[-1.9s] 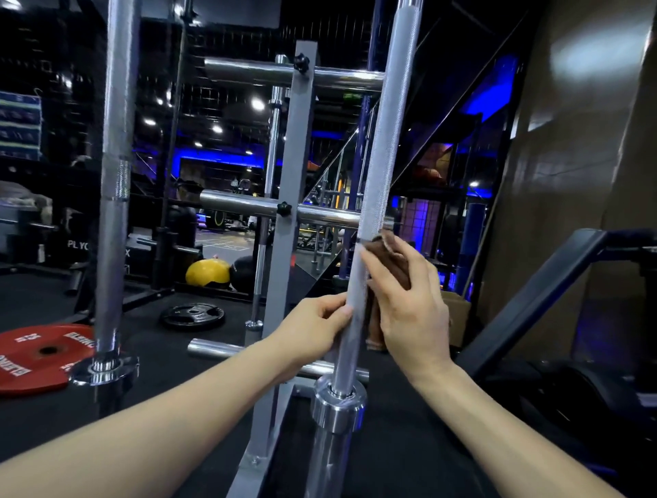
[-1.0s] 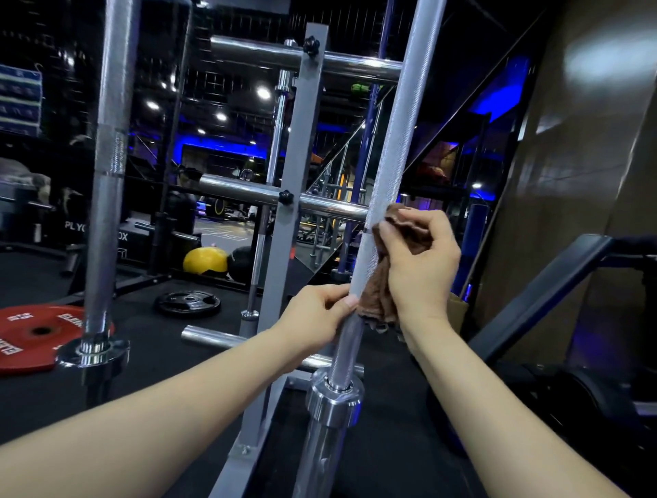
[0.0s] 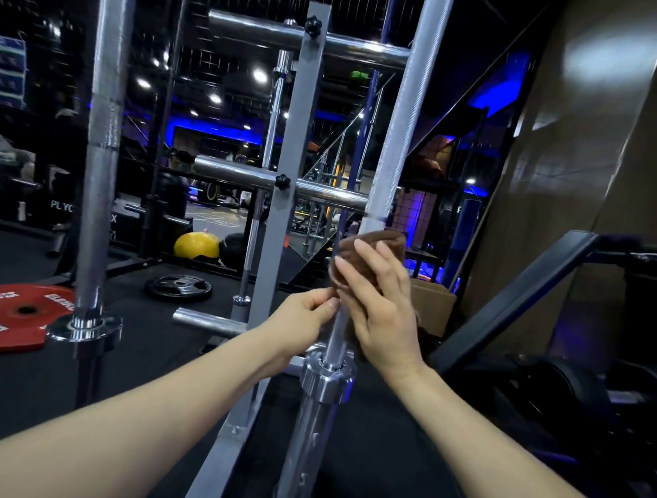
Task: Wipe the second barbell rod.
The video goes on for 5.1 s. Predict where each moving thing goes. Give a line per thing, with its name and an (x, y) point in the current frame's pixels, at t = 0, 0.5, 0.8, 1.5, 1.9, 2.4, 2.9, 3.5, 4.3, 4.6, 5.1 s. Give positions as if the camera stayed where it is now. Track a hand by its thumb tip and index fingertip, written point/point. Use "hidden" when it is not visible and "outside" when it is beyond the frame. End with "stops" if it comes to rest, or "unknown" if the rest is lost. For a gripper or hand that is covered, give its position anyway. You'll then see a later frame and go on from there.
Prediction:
brown cleaning cloth: (368, 262) (363, 291) (375, 225) (352, 322) (347, 317) (350, 335) (354, 342) (368, 364) (363, 304) (361, 379) (370, 409)
left hand: (335, 302)/(355, 296) (335, 309)/(355, 304) (330, 318)/(349, 298) (331, 370)/(332, 337) (329, 369)/(321, 332) (329, 372)/(317, 340) (329, 372)/(318, 342) (330, 374)/(312, 341) stops
right hand: (344, 280)/(342, 252) (341, 305)/(336, 280) (359, 238)/(359, 211) (340, 350)/(325, 326) (333, 335)/(326, 319) (334, 359)/(323, 341) (342, 368)/(324, 355) (353, 332)/(342, 314) (345, 273)/(354, 260) (334, 349)/(335, 338) (346, 372)/(334, 359)

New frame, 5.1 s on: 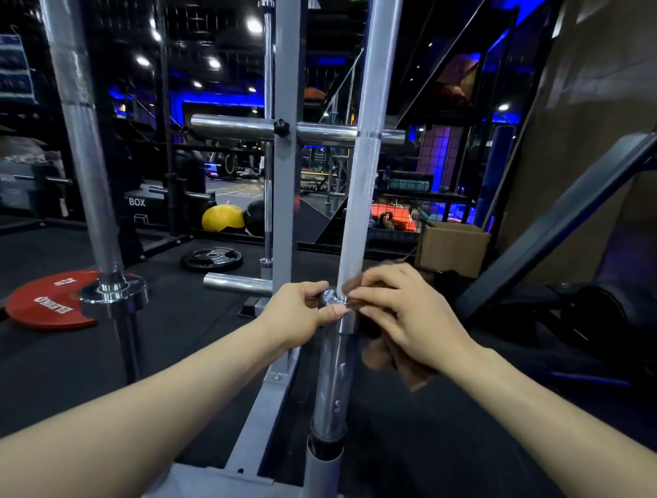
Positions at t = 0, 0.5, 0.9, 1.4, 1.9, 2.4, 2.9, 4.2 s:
brown cleaning cloth: (388, 339) (380, 334) (396, 358) (384, 342) (398, 338) (383, 330) (408, 350) (312, 343)
left hand: (344, 312)/(327, 284) (346, 311)/(327, 281) (343, 313)/(328, 284) (342, 313)/(328, 286) (347, 312)/(330, 286) (344, 312)/(327, 283) (343, 313)/(328, 283) (298, 244)/(341, 291)
right hand: (360, 305)/(348, 296) (362, 271)/(349, 288) (361, 302)/(354, 295) (346, 292)/(358, 293) (356, 291)/(361, 287) (360, 275)/(356, 285) (367, 292)/(364, 300) (301, 268)/(298, 261)

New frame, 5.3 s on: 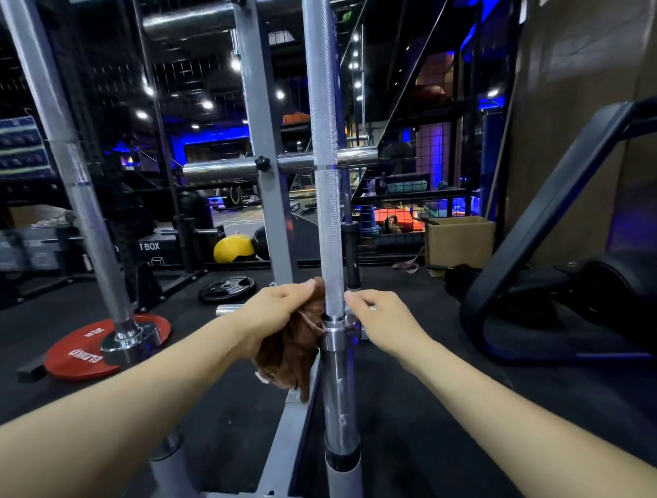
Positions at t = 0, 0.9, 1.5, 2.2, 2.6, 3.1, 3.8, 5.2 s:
brown cleaning cloth: (293, 342) (288, 343) (278, 340) (261, 371) (284, 344) (333, 389) (300, 355) (344, 374)
left hand: (317, 283)/(328, 294) (317, 278)/(327, 299) (314, 300)/(319, 291) (305, 325)/(311, 325) (319, 314)/(322, 297) (377, 371)/(385, 341) (311, 354)/(340, 335) (352, 394)/(364, 360)
right hand: (346, 289)/(338, 303) (343, 294)/(356, 324) (344, 291)/(351, 314) (357, 298)/(347, 313) (356, 309)/(346, 302) (364, 313)/(351, 305) (363, 318)/(353, 317) (396, 328)/(389, 337)

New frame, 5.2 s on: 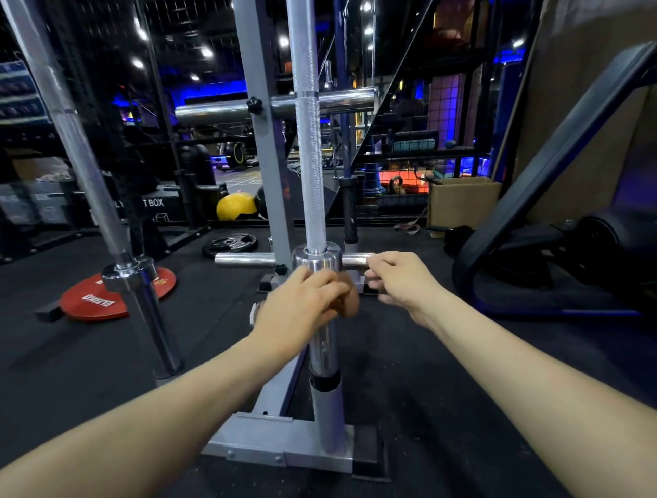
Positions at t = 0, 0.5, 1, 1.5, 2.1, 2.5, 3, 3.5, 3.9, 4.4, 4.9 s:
brown cleaning cloth: (323, 303) (311, 319) (324, 328) (314, 334) (309, 358) (307, 335) (312, 333) (317, 342) (314, 356) (313, 348) (319, 347)
left hand: (330, 320)/(342, 291) (312, 335)/(319, 305) (300, 286)/(301, 276) (300, 288)/(307, 279) (298, 310)/(308, 302) (294, 290)/(300, 274) (294, 292)/(303, 279) (294, 303)/(301, 289) (292, 311)/(302, 303) stops
right hand: (373, 262)/(368, 272) (372, 276)/(370, 286) (334, 276)/(325, 291) (335, 280)/(314, 294) (331, 284)/(321, 280) (333, 286)/(323, 277) (332, 291)/(333, 276) (324, 293)/(330, 275) (329, 293)/(335, 275) (329, 298)/(333, 276) (326, 304)/(336, 286)

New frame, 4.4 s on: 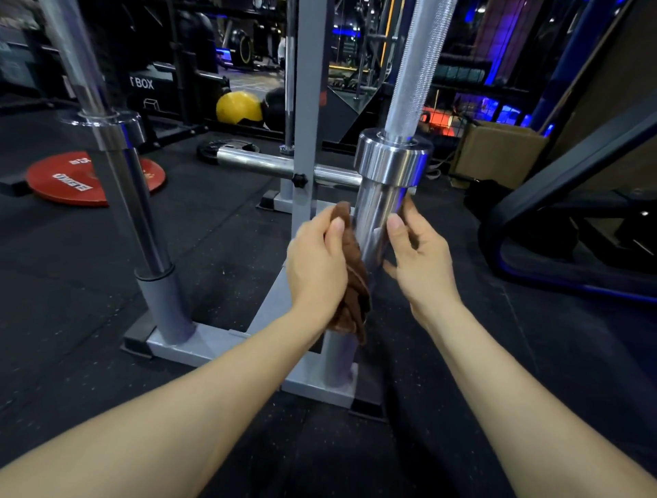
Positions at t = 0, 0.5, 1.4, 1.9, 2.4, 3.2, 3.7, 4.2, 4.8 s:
brown cleaning cloth: (352, 277) (360, 277) (364, 289) (388, 261) (371, 294) (343, 347) (389, 334) (434, 341) (425, 337)
left hand: (330, 219)/(341, 208) (336, 221)/(339, 215) (343, 229)/(342, 223) (369, 195)/(354, 191) (356, 236)/(343, 231) (342, 288)/(337, 284) (351, 275)/(356, 277) (430, 288)/(435, 295) (412, 277)/(401, 269)
right hand: (387, 216)/(394, 189) (381, 223)/(392, 204) (381, 227)/(388, 203) (397, 216)/(384, 211) (393, 219)/(391, 203) (379, 254)/(386, 224) (401, 316)/(396, 298) (429, 293)/(414, 295) (421, 299)/(413, 288)

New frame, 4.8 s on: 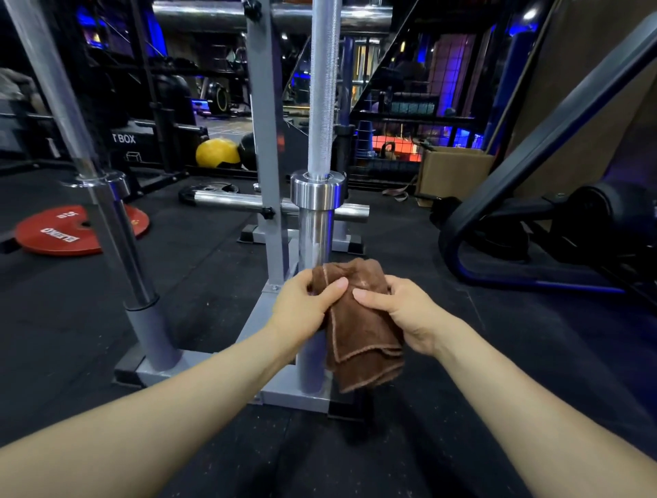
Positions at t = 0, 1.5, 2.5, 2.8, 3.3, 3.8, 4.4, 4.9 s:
brown cleaning cloth: (359, 323) (305, 274) (308, 322) (306, 298) (308, 315) (311, 328) (351, 292) (346, 252)
left hand: (343, 277)/(338, 273) (278, 247)/(295, 246) (286, 265)/(304, 270) (288, 268)/(304, 274) (285, 272)/(304, 275) (289, 276)/(305, 276) (343, 289)/(344, 283) (295, 246)/(302, 239)
right hand: (352, 294)/(349, 287) (305, 246)/(348, 226) (304, 295)/(338, 273) (307, 266)/(341, 241) (305, 288)/(336, 263) (306, 302)/(335, 276) (351, 246)/(370, 272) (341, 227)/(363, 207)

